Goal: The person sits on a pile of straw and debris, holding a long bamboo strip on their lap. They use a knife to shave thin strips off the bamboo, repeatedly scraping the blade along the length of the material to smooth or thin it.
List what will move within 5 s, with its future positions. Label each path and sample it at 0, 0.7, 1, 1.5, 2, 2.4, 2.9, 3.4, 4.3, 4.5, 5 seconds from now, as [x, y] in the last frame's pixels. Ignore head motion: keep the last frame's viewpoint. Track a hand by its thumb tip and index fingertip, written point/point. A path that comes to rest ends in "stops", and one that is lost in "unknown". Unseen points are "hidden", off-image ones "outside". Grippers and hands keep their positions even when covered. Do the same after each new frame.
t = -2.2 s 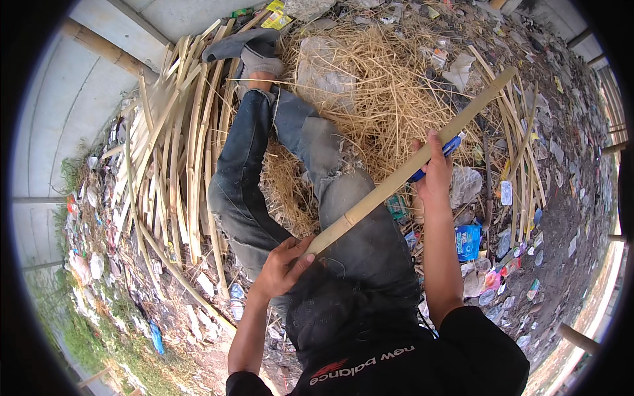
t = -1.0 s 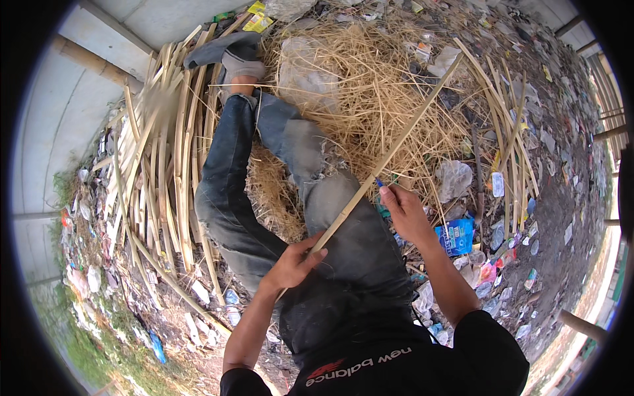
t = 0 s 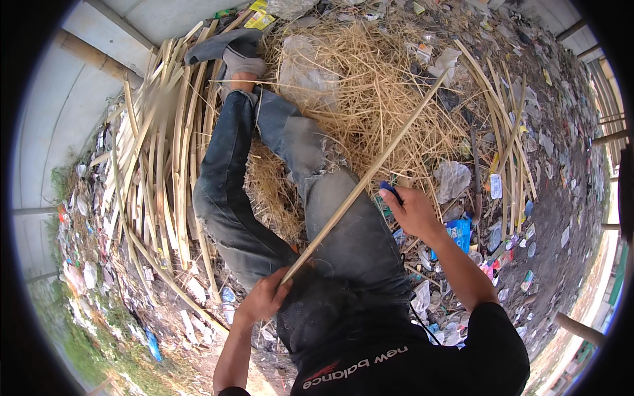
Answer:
long flat bamboo strip: [359, 188] [365, 185] [358, 187] [346, 193] [342, 204] [347, 199] [343, 201] [343, 202] [350, 184] [350, 184] [352, 191]
blue utility knife: [390, 191] [360, 212] [383, 183] [429, 138] [487, 129] [386, 191] [453, 134] [468, 137] [349, 207] [346, 208] [349, 212]
left hand: [289, 284]/[290, 271] [286, 271]/[283, 262] [270, 278]/[268, 270] [241, 284]/[239, 279] [222, 297]/[219, 295] [224, 289]/[222, 286] [221, 290]/[219, 288] [220, 290]/[217, 287] [326, 232]/[318, 250] [324, 234]/[317, 251] [323, 242]/[315, 259]
right hand: [383, 193]/[394, 203] [362, 203]/[378, 208] [375, 187]/[390, 198] [423, 136]/[433, 152] [485, 121]/[484, 139] [386, 186]/[394, 192] [437, 138]/[442, 159] [458, 135]/[459, 157] [346, 211]/[364, 216] [342, 213]/[360, 218] [338, 217]/[364, 226]

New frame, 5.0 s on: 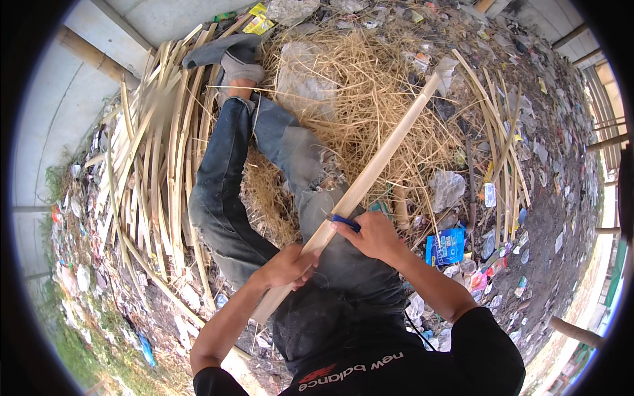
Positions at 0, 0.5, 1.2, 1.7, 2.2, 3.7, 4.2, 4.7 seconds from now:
long flat bamboo strip: [349, 201] [347, 215] [345, 215] [352, 211] [355, 206] [339, 214] [328, 214] [327, 226]
blue utility knife: [346, 222] [412, 176] [373, 203] [356, 235] [343, 239] [408, 189] [362, 204] [401, 173]
left hand: [320, 252]/[312, 268] [293, 285]/[285, 297] [294, 282]/[288, 295] [298, 279]/[291, 290] [319, 259]/[308, 273] [279, 289]/[268, 273] [276, 280]/[265, 257] [266, 292]/[254, 270]
right hand: [335, 226]/[360, 235] [405, 182]/[404, 197] [375, 217]/[369, 193] [356, 240]/[362, 234] [340, 245]/[360, 253] [406, 191]/[416, 208] [360, 208]/[382, 214] [398, 177]/[410, 193]

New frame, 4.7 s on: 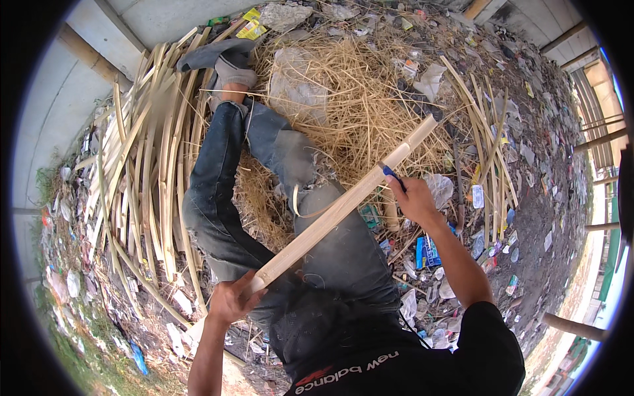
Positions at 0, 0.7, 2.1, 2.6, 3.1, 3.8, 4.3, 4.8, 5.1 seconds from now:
long flat bamboo strip: [319, 229] [321, 225] [336, 212] [324, 227] [314, 234] [321, 225] [323, 227] [339, 217] [329, 231]
blue utility knife: [391, 175] [353, 229] [333, 235] [331, 236] [451, 156] [404, 158] [352, 209] [333, 238] [338, 235]
left hand: [260, 296]/[247, 274] [260, 292]/[248, 269] [318, 250]/[305, 234] [291, 280]/[280, 267] [244, 326]/[236, 318] [242, 307]/[233, 300] [281, 290]/[267, 280] [321, 253]/[307, 243] [293, 283]/[278, 271]
right hand: [389, 180]/[400, 195] [351, 234]/[370, 234] [331, 240]/[352, 250] [334, 233]/[351, 243] [447, 158]/[450, 180] [400, 160]/[406, 181] [351, 213]/[363, 222] [331, 242]/[354, 253] [335, 240]/[354, 252]

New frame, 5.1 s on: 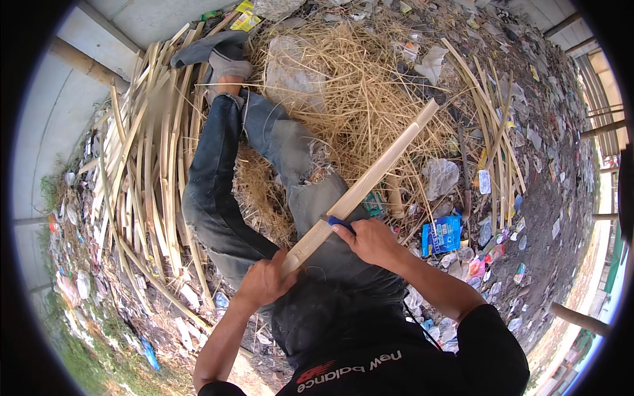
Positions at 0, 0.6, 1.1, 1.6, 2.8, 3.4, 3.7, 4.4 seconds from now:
long flat bamboo strip: [331, 220] [329, 238] [332, 223] [331, 218] [338, 193] [323, 210] [312, 232] [320, 208]
blue utility knife: [340, 224] [449, 155] [408, 166] [393, 164] [349, 223] [335, 234] [349, 208] [423, 151]
left hand: [295, 274]/[280, 261] [245, 325]/[232, 316] [248, 310]/[235, 306] [252, 306]/[239, 303] [318, 247]/[303, 223] [301, 268]/[288, 241] [275, 313]/[262, 289] [268, 288]/[256, 261]
right hand: [336, 229]/[357, 241] [442, 154]/[448, 175] [395, 166]/[397, 180] [372, 167]/[375, 173] [346, 230]/[364, 236] [334, 237]/[355, 241] [347, 211]/[365, 217] [421, 154]/[428, 173]

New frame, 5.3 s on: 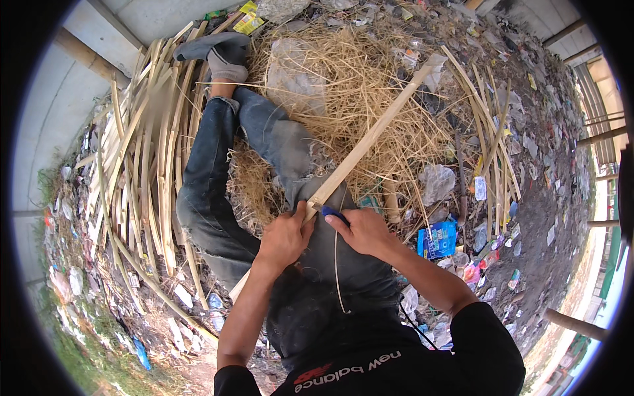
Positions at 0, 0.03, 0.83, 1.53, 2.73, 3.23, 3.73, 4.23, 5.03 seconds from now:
long flat bamboo strip: [334, 181] [334, 181] [323, 210] [328, 203] [330, 202] [329, 204] [339, 195] [327, 208] [322, 239]
blue utility knife: [333, 214] [332, 214] [401, 132] [380, 170] [489, 106] [451, 128] [348, 217] [339, 225] [449, 141]
left hand: [310, 222]/[299, 205] [308, 224]/[298, 205] [255, 307]/[252, 291] [250, 295]/[246, 280] [249, 295]/[243, 280] [272, 279]/[263, 261] [321, 230]/[305, 218] [297, 258]/[288, 235] [255, 310]/[245, 287]
right hand: [328, 220]/[342, 226] [327, 221]/[342, 226] [398, 135]/[410, 155] [361, 177]/[364, 182] [476, 89]/[475, 93] [453, 120]/[443, 138] [343, 220]/[358, 229] [332, 232]/[352, 236] [446, 138]/[448, 161]

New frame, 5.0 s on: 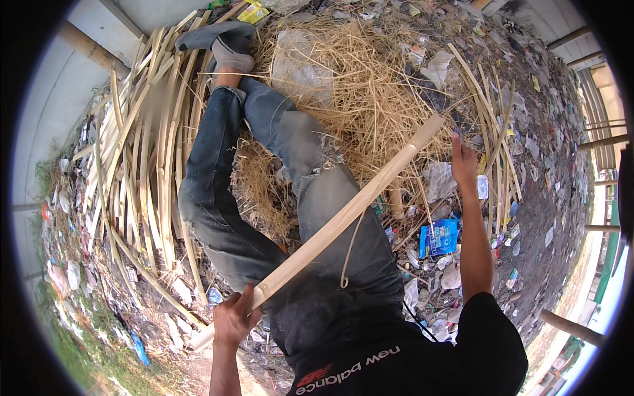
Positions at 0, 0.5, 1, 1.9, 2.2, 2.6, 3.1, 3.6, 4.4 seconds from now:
long flat bamboo strip: [327, 235] [330, 227] [314, 233] [332, 215] [335, 213] [333, 214] [339, 204] [345, 193] [323, 218]
blue utility knife: [457, 140] [379, 212] [475, 159] [406, 187] [397, 192] [458, 165] [380, 198] [356, 213] [343, 225]
left hand: [258, 307]/[248, 283] [257, 301]/[249, 275] [235, 306]/[229, 285] [263, 291]/[253, 264] [269, 284]/[255, 262] [268, 286]/[254, 262] [296, 267]/[281, 243] [337, 224]/[320, 201] [279, 296]/[263, 273]
right hand: [454, 136]/[454, 159] [378, 211]/[389, 219] [469, 156]/[466, 174] [393, 185]/[396, 179] [391, 190]/[391, 172] [442, 159]/[444, 159] [376, 200]/[381, 207] [352, 217]/[366, 225] [340, 226]/[358, 231]

